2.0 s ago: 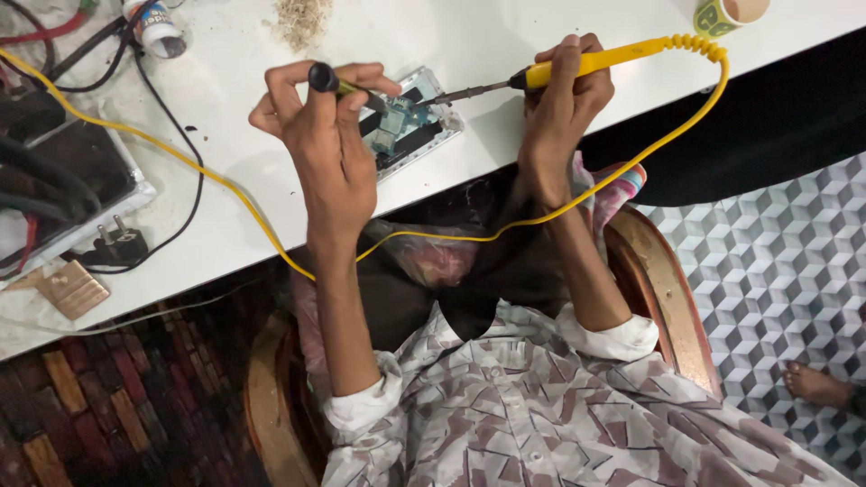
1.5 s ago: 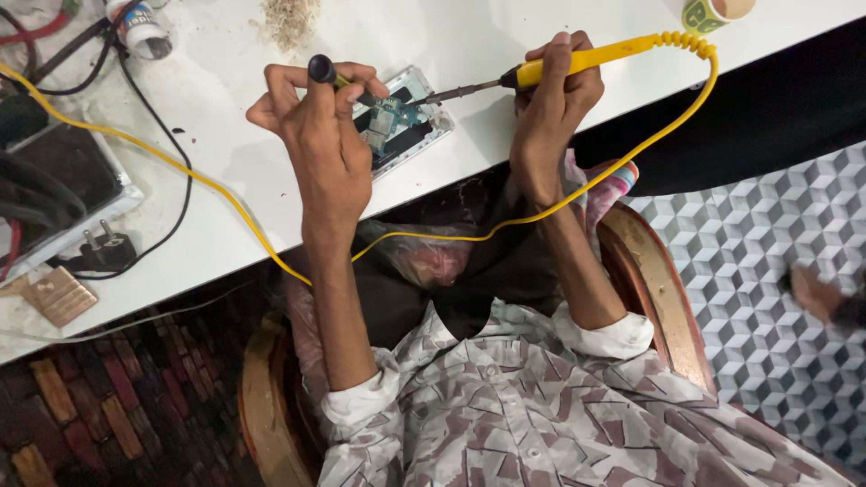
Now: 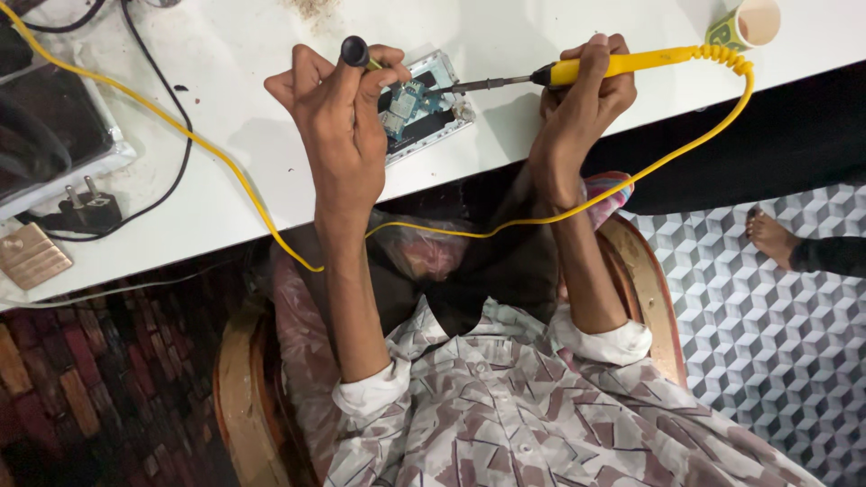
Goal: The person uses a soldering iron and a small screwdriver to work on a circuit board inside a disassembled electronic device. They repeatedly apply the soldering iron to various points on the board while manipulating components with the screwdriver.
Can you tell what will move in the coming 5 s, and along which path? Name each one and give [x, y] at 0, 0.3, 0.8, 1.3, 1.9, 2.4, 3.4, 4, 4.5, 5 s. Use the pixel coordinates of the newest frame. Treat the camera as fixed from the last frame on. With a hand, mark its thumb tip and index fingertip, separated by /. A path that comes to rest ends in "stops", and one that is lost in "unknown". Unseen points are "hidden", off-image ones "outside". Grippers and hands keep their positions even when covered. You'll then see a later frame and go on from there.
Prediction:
yellow soldering iron: [568, 72] [565, 76] outside outside outside [632, 51] [602, 82] [583, 73] [587, 73] [579, 68]
small green and black screwdriver: [371, 62] [370, 66] [383, 64] [402, 66] [393, 61] [393, 64] [390, 67] [394, 70] [392, 72] [389, 65]
left hand: [378, 66]/[393, 54] [377, 71]/[387, 50] [394, 74]/[409, 67] [412, 75]/[425, 70] [411, 67]/[424, 67] [410, 72]/[420, 75] [408, 65]/[414, 72] [412, 68]/[414, 69] stops
right hand: [607, 40]/[574, 69] [602, 44]/[572, 76] outside outside outside [669, 43]/[637, 54] [641, 57]/[609, 76] [615, 45]/[585, 69] [621, 41]/[594, 70] [611, 33]/[589, 59]

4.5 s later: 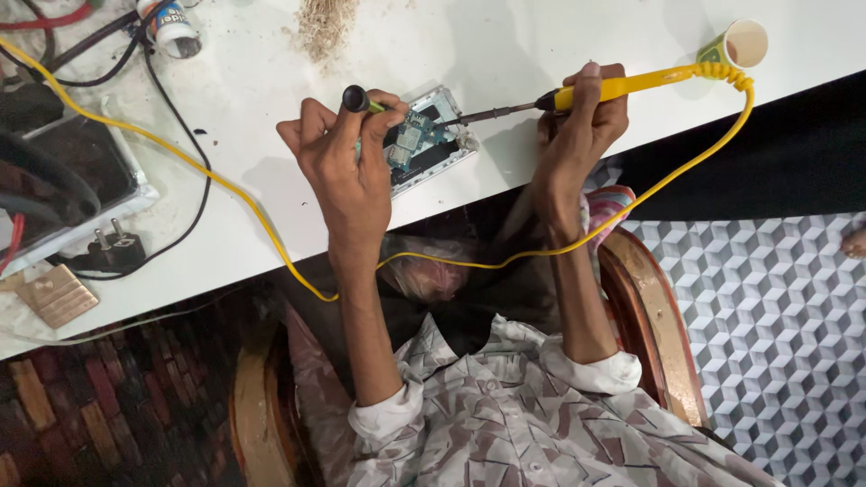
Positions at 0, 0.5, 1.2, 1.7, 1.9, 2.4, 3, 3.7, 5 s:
yellow soldering iron: [567, 97] [558, 95] [546, 80] outside outside outside [570, 103] [571, 101] [571, 71]
right hand: [598, 67]/[574, 94] [586, 61]/[568, 85] [528, 53]/[531, 84] outside outside outside/[584, 1] [609, 62]/[586, 90] [605, 68]/[586, 96] [598, 48]/[575, 46]

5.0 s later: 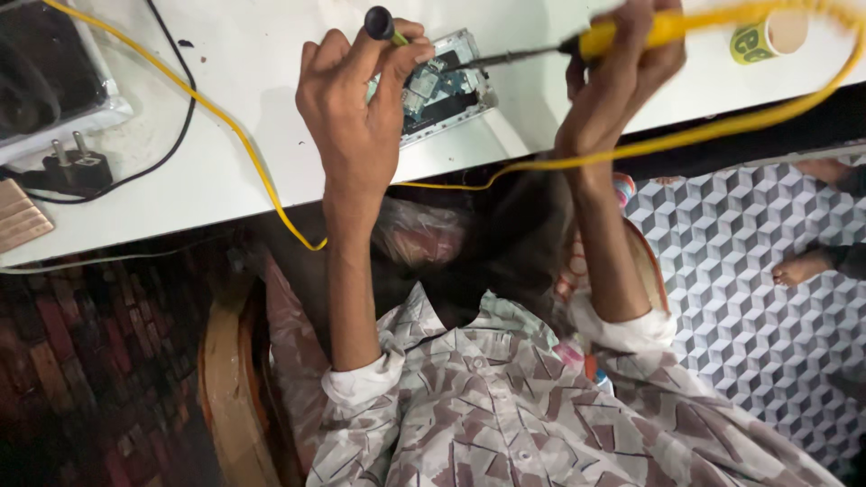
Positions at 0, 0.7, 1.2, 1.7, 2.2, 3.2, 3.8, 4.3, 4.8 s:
yellow soldering iron: [599, 39] [595, 86] [579, 89] [549, 61] outside [607, 52] [596, 52] stops
right hand: [633, 17]/[606, 14] [643, 57]/[611, 73] [618, 53]/[591, 83] [525, 60]/[525, 33] outside [655, 11]/[620, 31] [641, 14]/[617, 32] [646, 23]/[627, 31] [650, 21]/[628, 36]

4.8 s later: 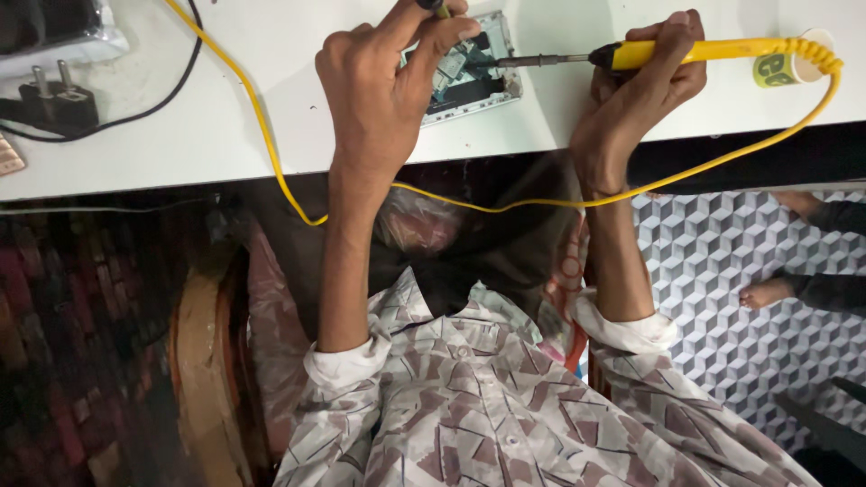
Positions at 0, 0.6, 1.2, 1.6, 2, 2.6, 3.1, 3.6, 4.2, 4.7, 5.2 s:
yellow soldering iron: [631, 55] [626, 54] [617, 26] [634, 30] outside outside outside [644, 66] [633, 68] stops
right hand: [688, 29]/[662, 42] [682, 22]/[643, 48] [593, 17]/outside outside/[673, 6] outside outside outside [691, 43]/[650, 66] [687, 43]/[635, 68] stops

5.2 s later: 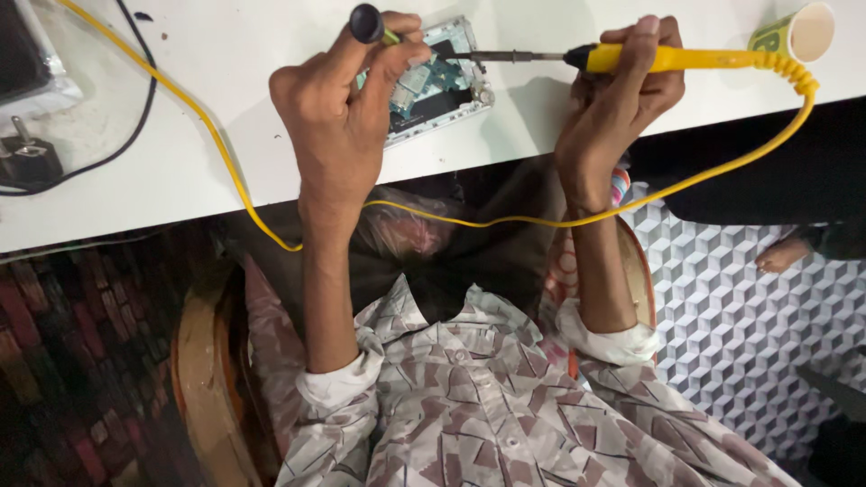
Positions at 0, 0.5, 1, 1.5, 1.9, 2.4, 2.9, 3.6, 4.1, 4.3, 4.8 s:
yellow soldering iron: [606, 58] [610, 51] [609, 59] [610, 56] [605, 60] [591, 59] [575, 46] [585, 133] [580, 106] [571, 95] [560, 123]
small green and black screwdriver: [387, 35] [390, 31] [383, 31] [383, 28] [384, 25] [385, 20] [379, 21] [355, 10] [371, 8] [351, 8] [368, 13]
left hand: [415, 33]/[405, 10] [418, 32]/[409, 9] [410, 30]/[402, 11] [410, 29]/[400, 8] [412, 31]/[404, 9] [410, 25]/[405, 7] [403, 24]/outside [378, 11]/outside [397, 18]/[389, 2] [383, 15]/outside [390, 15]/[379, 19]
right hand: [659, 30]/[613, 56] [664, 22]/[622, 41] [663, 26]/[614, 49] [664, 28]/[617, 47] [659, 30]/[613, 56] [647, 23]/[606, 47] [557, 18]/[581, 24] [617, 98]/[587, 131] [579, 61]/[565, 85] [581, 65]/[564, 82] [566, 85]/[550, 112]

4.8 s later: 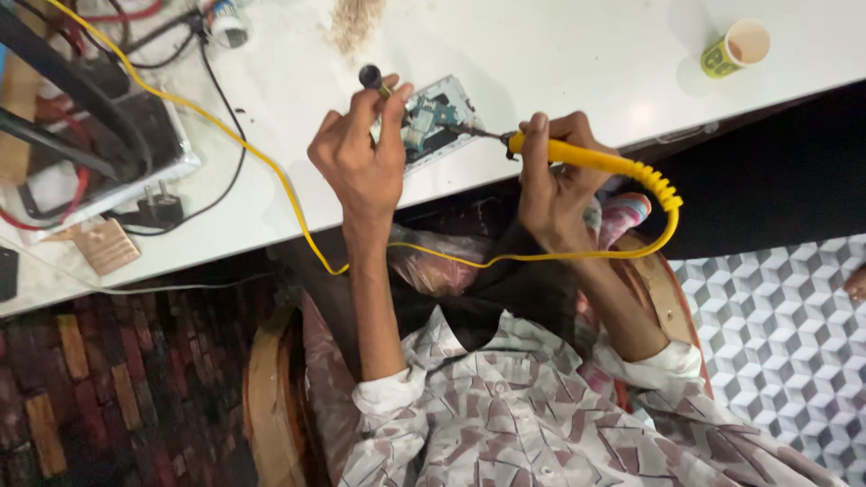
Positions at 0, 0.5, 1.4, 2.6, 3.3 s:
yellow soldering iron: [544, 149] [537, 136] [531, 145] [532, 100] [569, 147]
small green and black screwdriver: [384, 91] [366, 96] [381, 94] [337, 144] [349, 144]
teal circuit board: [426, 119] [404, 121] [421, 111] [374, 117] [397, 123]
white phone chassis: [432, 124] [432, 124] [422, 119] [401, 113] [409, 132]
left hand: [400, 89]/[392, 93] [371, 100]/[379, 80] [383, 99]/[391, 87] [339, 144]/[350, 117] [354, 146]/[368, 124]
right hand: [540, 118]/[536, 142] [538, 125]/[536, 122] [528, 117]/[525, 137] [522, 76]/[521, 80] [583, 114]/[570, 147]

